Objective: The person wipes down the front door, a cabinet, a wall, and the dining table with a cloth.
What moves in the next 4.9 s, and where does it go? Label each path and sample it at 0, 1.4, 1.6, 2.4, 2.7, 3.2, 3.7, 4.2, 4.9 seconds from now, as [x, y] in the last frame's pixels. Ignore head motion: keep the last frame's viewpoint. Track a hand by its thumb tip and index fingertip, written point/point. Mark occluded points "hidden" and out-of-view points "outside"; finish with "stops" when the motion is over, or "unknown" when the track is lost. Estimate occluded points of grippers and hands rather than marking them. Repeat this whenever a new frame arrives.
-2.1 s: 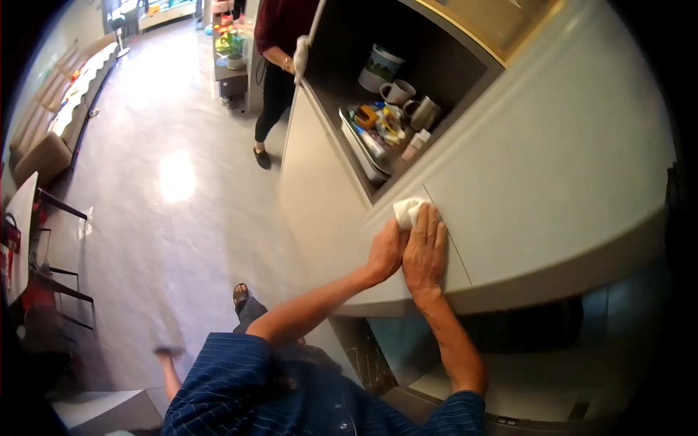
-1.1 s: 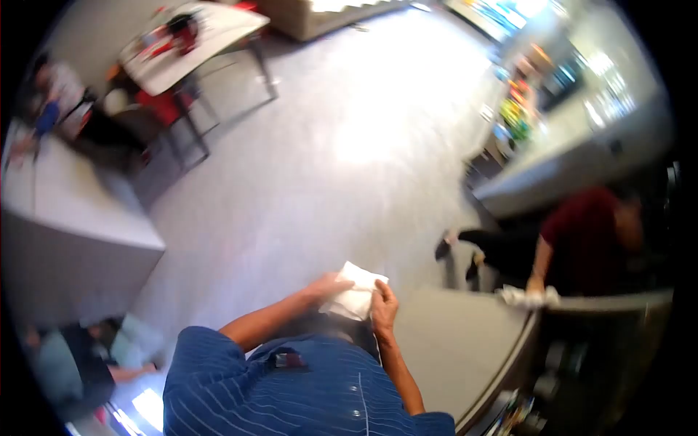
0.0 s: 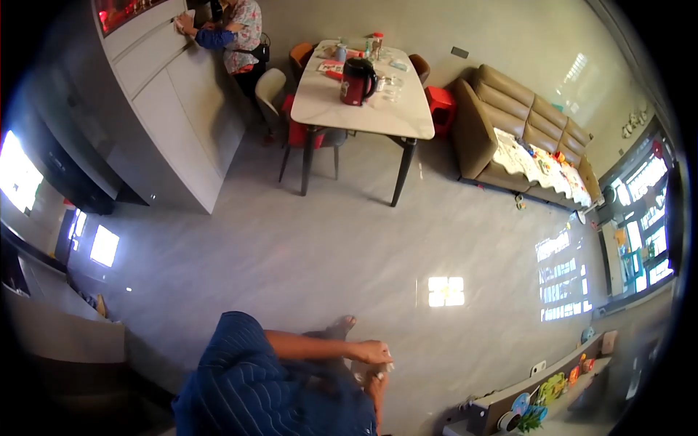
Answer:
white cleaning cloth: [376, 367] [420, 230] [416, 212] [422, 111] [406, 113] stops
left hand: [391, 360]/[384, 355] [411, 210]/[407, 218] [408, 189]/[405, 197] [342, 140]/[334, 142] [320, 125]/[308, 122] [299, 107]/[292, 110] stops
right hand: [366, 372]/[371, 364] [424, 232]/[415, 234] [414, 217]/[407, 219] [417, 114]/[417, 113] [403, 121]/[407, 112] stops

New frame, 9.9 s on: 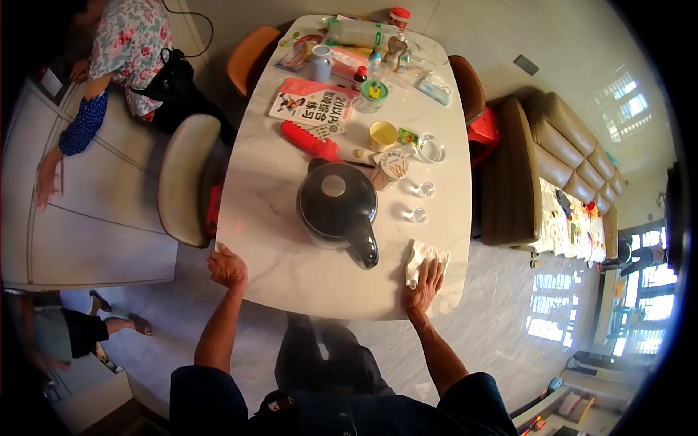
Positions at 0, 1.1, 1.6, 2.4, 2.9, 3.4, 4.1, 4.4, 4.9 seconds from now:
white cleaning cloth: [425, 262] [425, 261] [418, 265] [412, 261] [408, 229] [408, 271] [404, 254] [404, 260] [395, 283]
left hand: [223, 245]/[215, 252] [224, 243]/[215, 252] [222, 244]/[216, 255] [207, 212]/[198, 221] [200, 194]/[192, 204] [197, 205]/[187, 214] [195, 190]/[187, 198] [203, 197]/[196, 204] [209, 211]/[200, 218]
right hand: [413, 279]/[427, 259] [414, 279]/[427, 258] [410, 276]/[425, 261] [402, 275]/[417, 253] [397, 249]/[414, 226] [403, 274]/[426, 253] [386, 273]/[410, 251] [383, 274]/[408, 257] [374, 297]/[396, 279]

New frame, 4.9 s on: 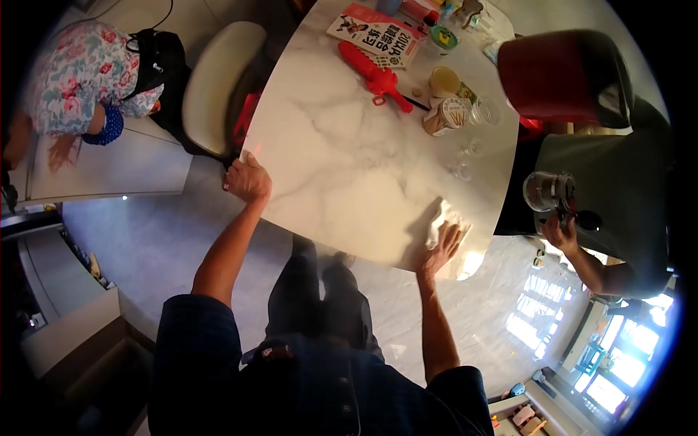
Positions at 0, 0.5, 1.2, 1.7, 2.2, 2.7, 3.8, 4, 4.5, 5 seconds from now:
white cleaning cloth: [447, 226] [416, 248] [420, 251] [420, 251] [419, 251] [426, 231] [436, 212] [435, 213] [434, 206] [401, 133]
left hand: [251, 154]/[239, 162] [249, 170]/[240, 167] [242, 168]/[232, 177] [241, 169]/[230, 177] [243, 171]/[233, 177] [252, 151]/[243, 162] [272, 116]/[260, 125] stops
right hand: [429, 239]/[446, 222] [399, 259]/[421, 240] [399, 266]/[424, 247] unknown

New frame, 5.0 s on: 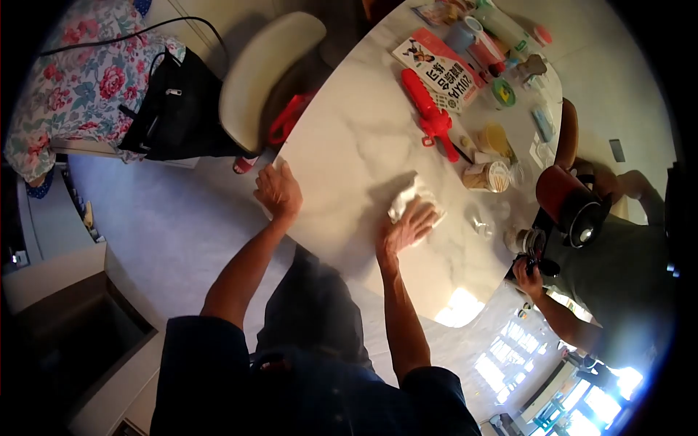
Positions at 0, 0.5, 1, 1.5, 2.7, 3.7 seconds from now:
white cleaning cloth: [416, 204] [349, 103] [335, 218] [370, 230] [462, 282] [481, 261]
left hand: [286, 165]/[273, 168] [280, 175]/[269, 173] [283, 169]/[274, 164] [281, 166]/[273, 162] [295, 172]/[271, 161] [314, 114]/[288, 110]
right hand: [392, 215]/[420, 196] [338, 124]/[342, 93] [334, 247]/[326, 213] [352, 243]/[364, 217] [444, 284]/[466, 275] [463, 257]/[484, 255]

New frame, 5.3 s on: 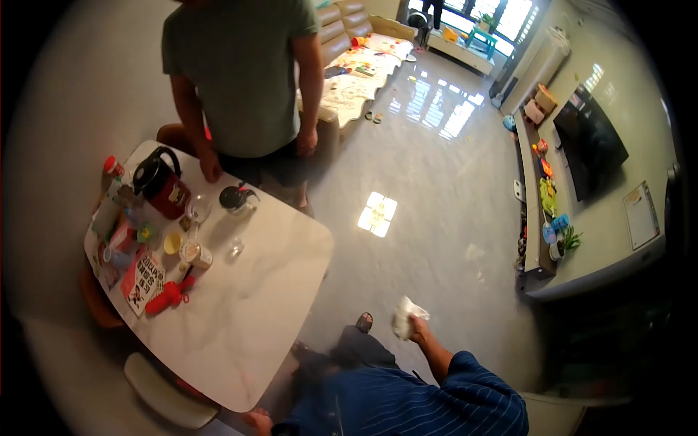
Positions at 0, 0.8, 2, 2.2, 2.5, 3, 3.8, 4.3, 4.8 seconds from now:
white cleaning cloth: [408, 317] [456, 279] [511, 211] [507, 184] [477, 137] [456, 107] [435, 68] [435, 55] [443, 50]
left hand: [246, 404]/[248, 406] [338, 309]/[333, 314] [434, 209]/[431, 216] [437, 204]/[434, 211] [444, 139]/[443, 148] [449, 101]/[450, 108] [437, 64]/[436, 68] [438, 53]/[437, 57] [446, 48]/[444, 52]
right hand: [408, 314]/[405, 310] [463, 278]/[455, 276] [510, 214]/[509, 216] [507, 181]/[504, 183] [481, 133]/[475, 138] [456, 102]/[451, 107] [437, 66]/[432, 70] [436, 54]/[432, 57] [445, 49]/[440, 51]

